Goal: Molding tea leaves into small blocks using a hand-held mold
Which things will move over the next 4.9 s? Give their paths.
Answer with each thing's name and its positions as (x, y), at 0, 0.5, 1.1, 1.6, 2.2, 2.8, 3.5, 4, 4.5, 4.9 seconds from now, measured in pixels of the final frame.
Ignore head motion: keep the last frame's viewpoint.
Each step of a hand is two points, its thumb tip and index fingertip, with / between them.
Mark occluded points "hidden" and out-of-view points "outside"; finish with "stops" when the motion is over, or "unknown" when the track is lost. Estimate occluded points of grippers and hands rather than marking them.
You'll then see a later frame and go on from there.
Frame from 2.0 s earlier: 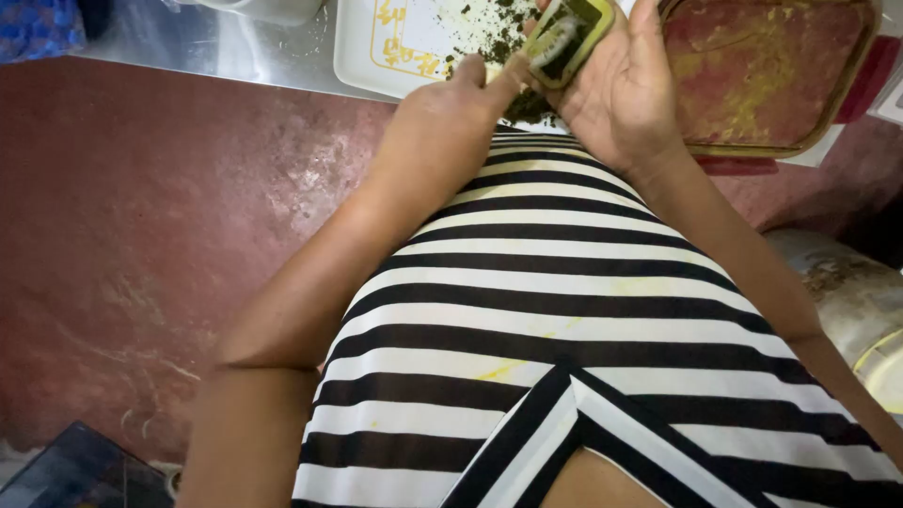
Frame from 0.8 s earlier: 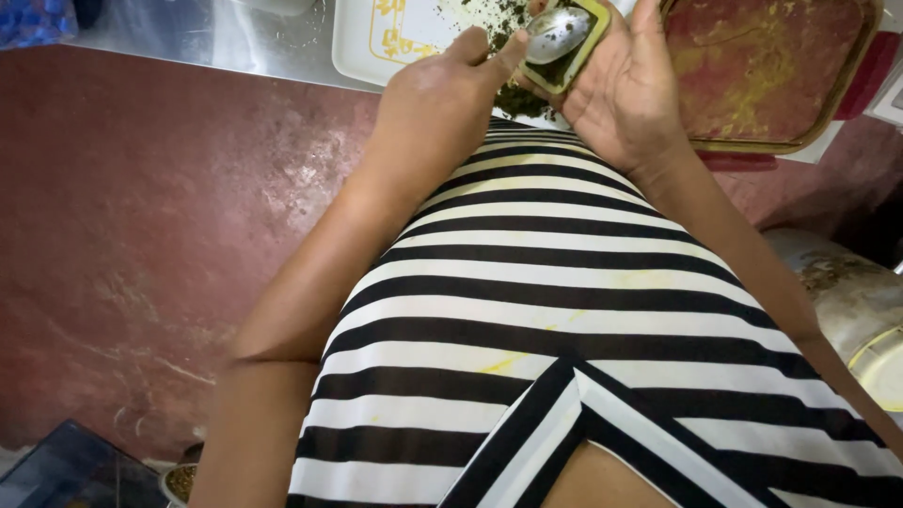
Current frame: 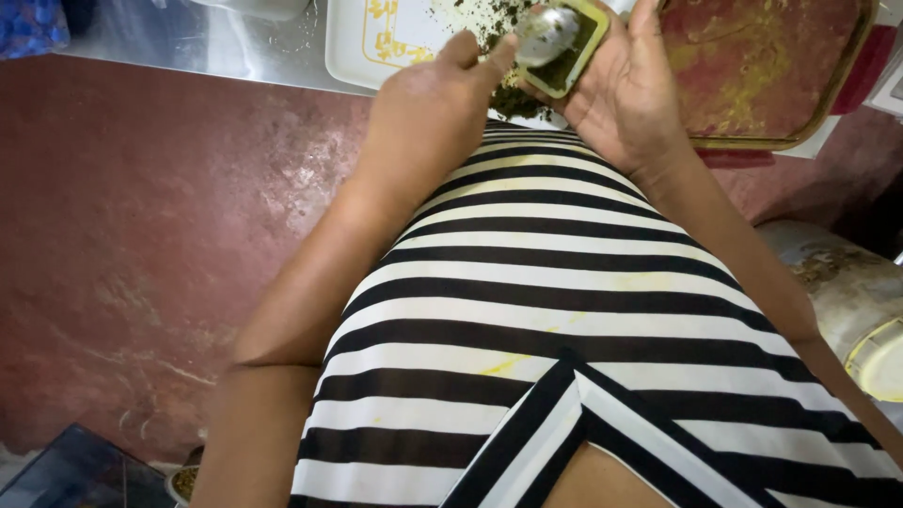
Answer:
metal spoon: (540, 40) (518, 34) (531, 33) (533, 43) (549, 48) (542, 30) (531, 62) (539, 46) stops
left hand: (471, 91)/(510, 38) (459, 85)/(490, 36) (475, 87)/(507, 45) (476, 93)/(508, 52) (490, 112)/(528, 62) (485, 97)/(521, 44) (465, 108)/(502, 68) (477, 95)/(512, 47) (477, 99)/(517, 50) (474, 103)/(513, 43)
right hand: (655, 1)/outside outside outside (646, 5)/outside (642, 5)/outside outside outside outside (547, 39)/(547, 12) (545, 34)/(554, 9)

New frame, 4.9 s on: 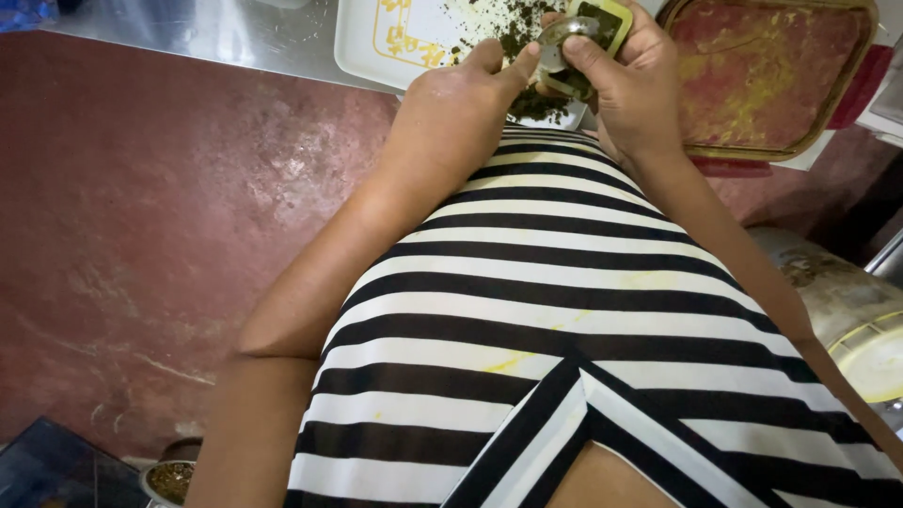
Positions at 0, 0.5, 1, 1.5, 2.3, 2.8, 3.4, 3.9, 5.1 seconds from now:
small yellow-green rectangular mold: (586, 45) (584, 51) (576, 65) (575, 72) (580, 44) (580, 42) (574, 40) (574, 40) (588, 30)
metal spoon: (557, 44) (560, 45) (548, 62) (527, 63) (555, 41) (555, 47) (552, 50) (555, 45) (574, 43)
left hand: (489, 102)/(531, 44) (500, 91)/(540, 44) (482, 99)/(533, 54) (460, 91)/(501, 58) (499, 87)/(533, 45) (504, 79)/(531, 53) (499, 97)/(534, 58) (495, 90)/(531, 53) (513, 94)/(550, 50)
right hand: (566, 36)/(576, 11) (567, 42)/(570, 19) (549, 58)/(556, 40) (534, 96)/(562, 45) (566, 24)/outside (568, 28)/outside (563, 37)/outside (559, 38)/outside outside

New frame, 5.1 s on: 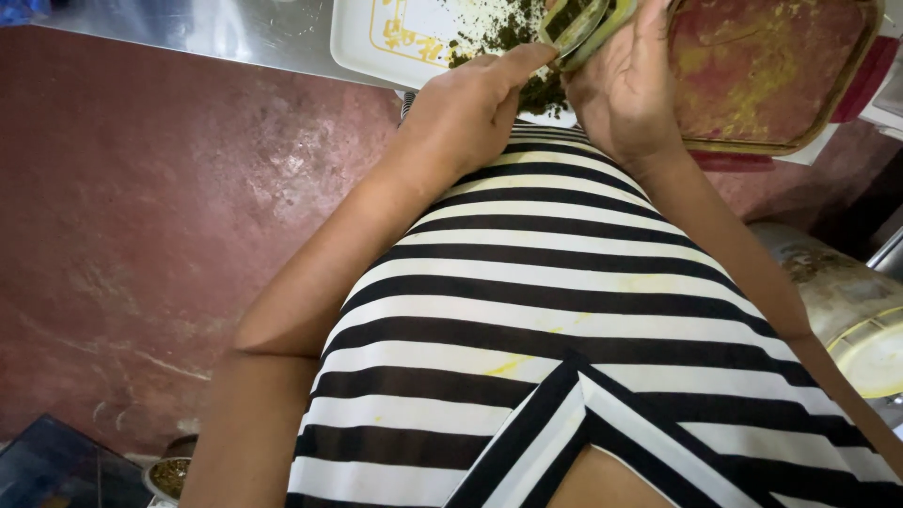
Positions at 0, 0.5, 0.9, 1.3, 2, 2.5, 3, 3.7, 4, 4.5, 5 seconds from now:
small yellow-green rectangular mold: (588, 24) (583, 22) (586, 30) (587, 36) (591, 39) (602, 29) (597, 27) (579, 49) stops
metal spoon: (574, 38) (574, 43) (556, 27) (561, 36) (559, 48) (561, 35) (542, 25) (545, 19) (548, 19) (553, 26) (551, 48)
left hand: (513, 90)/(550, 46) (511, 96)/(552, 54) (496, 88)/(535, 40) (500, 92)/(541, 53) (497, 90)/(535, 45) (493, 86)/(535, 37) (475, 79)/(515, 25) (496, 68)/(524, 12) (492, 72)/(526, 14) (480, 75)/(522, 24) (474, 87)/(516, 50)
right hand: outside outside outside (673, 1)/outside (562, 67)/outside (559, 45)/outside (552, 56)/outside (667, 1)/(559, 0) outside outside/(552, 6) outside

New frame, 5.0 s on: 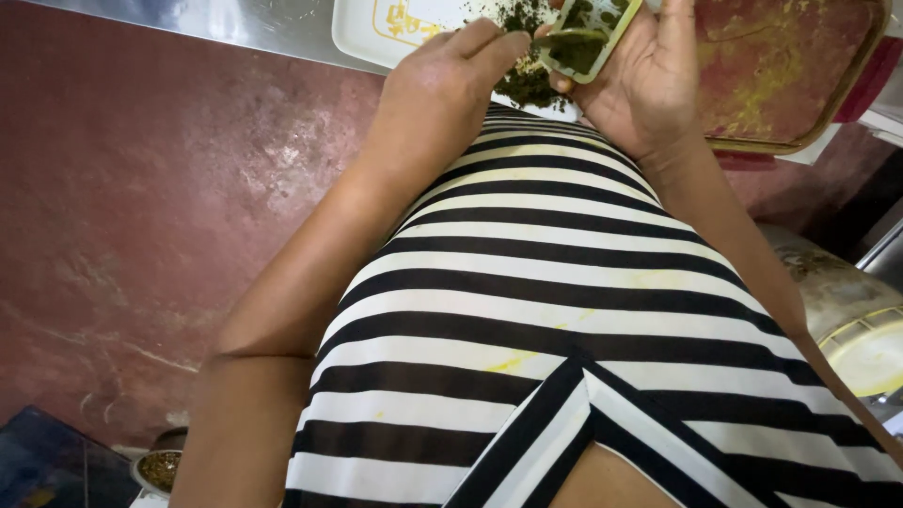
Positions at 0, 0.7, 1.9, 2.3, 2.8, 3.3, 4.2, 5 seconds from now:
small yellow-green rectangular mold: (590, 34) (581, 30) (580, 29) (578, 25) (583, 30) (594, 31) (578, 35) (569, 42)
metal spoon: (560, 38) (556, 23) (546, 47) (544, 40) (546, 35) (548, 38) (553, 51) (546, 57)
left hand: (480, 76)/(524, 39) (475, 52)/(524, 16) (501, 57)/(491, 66) (494, 64)/(502, 54) (496, 53)/(510, 37) (492, 66)/(486, 65) (484, 70)/(504, 70) (496, 64)/(501, 59)
right hand: outside outside (549, 57)/outside (553, 41)/(559, 13) (543, 49)/(565, 16) (544, 47)/(584, 9) (547, 68)/outside (540, 110)/(559, 8)

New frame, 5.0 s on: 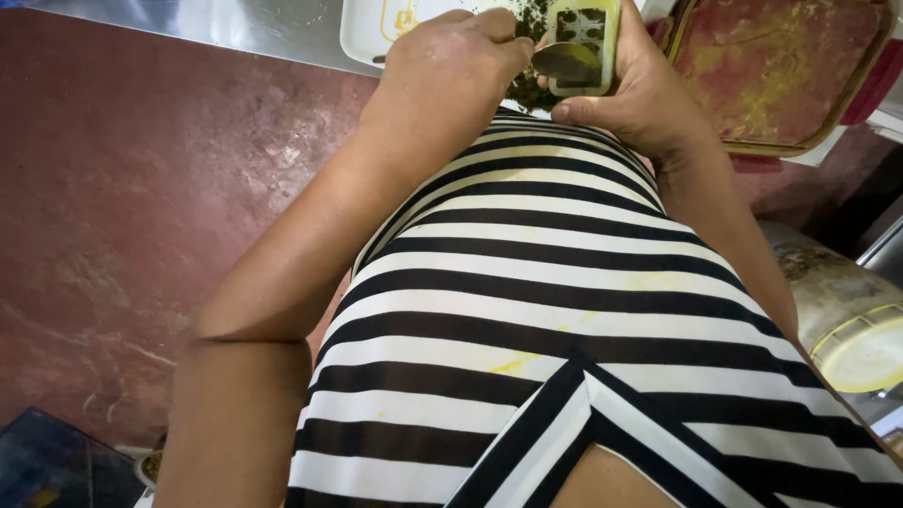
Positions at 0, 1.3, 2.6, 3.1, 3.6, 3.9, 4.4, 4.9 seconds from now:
small yellow-green rectangular mold: (581, 45) (594, 31) (575, 40) (569, 47) (563, 58) (564, 57) (567, 45) (568, 43)
metal spoon: (557, 61) (548, 24) (554, 54) (541, 52) (544, 61) (549, 70) (540, 40) (543, 53)
left hand: (508, 67)/(512, 62) (481, 36)/(488, 46) (503, 59)/(502, 73) (479, 54)/(495, 49) (489, 66)/(488, 74) (496, 70)/(500, 73) (481, 54)/(490, 51) (490, 66)/(508, 48)
right hand: (552, 113)/(571, 11) (560, 88)/outside (542, 77)/(558, 19) (546, 113)/(570, 5) (541, 112)/(550, 12) (539, 109)/(550, 9) (544, 97)/(567, 3) (547, 94)/(565, 0)

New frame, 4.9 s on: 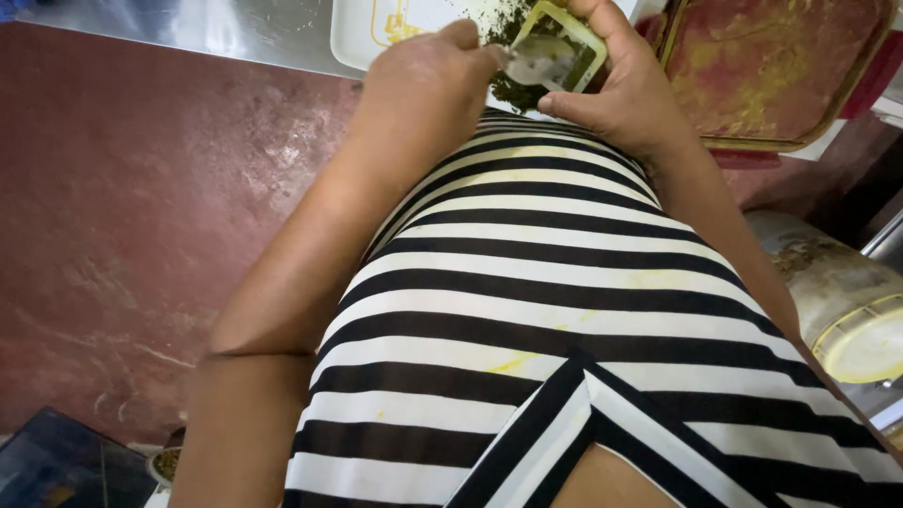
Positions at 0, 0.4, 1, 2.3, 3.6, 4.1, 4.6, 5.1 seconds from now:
small yellow-green rectangular mold: (557, 51) (559, 53) (563, 56) (560, 45) (569, 40) stops
metal spoon: (532, 61) (536, 64) (543, 38) (546, 43) (554, 37) (554, 35) (547, 41) (537, 48)
left hand: (480, 75)/(498, 56) (488, 76)/(506, 57) (495, 60)/(517, 33) (500, 47)/(524, 28) (503, 42)/(530, 27) (518, 40)/(525, 26) (479, 45)/(523, 39) (485, 50)/(509, 38)
right hand: (537, 102)/(553, 8) (540, 105)/(548, 7) (549, 110)/(555, 11) (544, 97)/outside (555, 99)/outside (556, 98)/(562, 4) (556, 89)/outside (557, 97)/outside

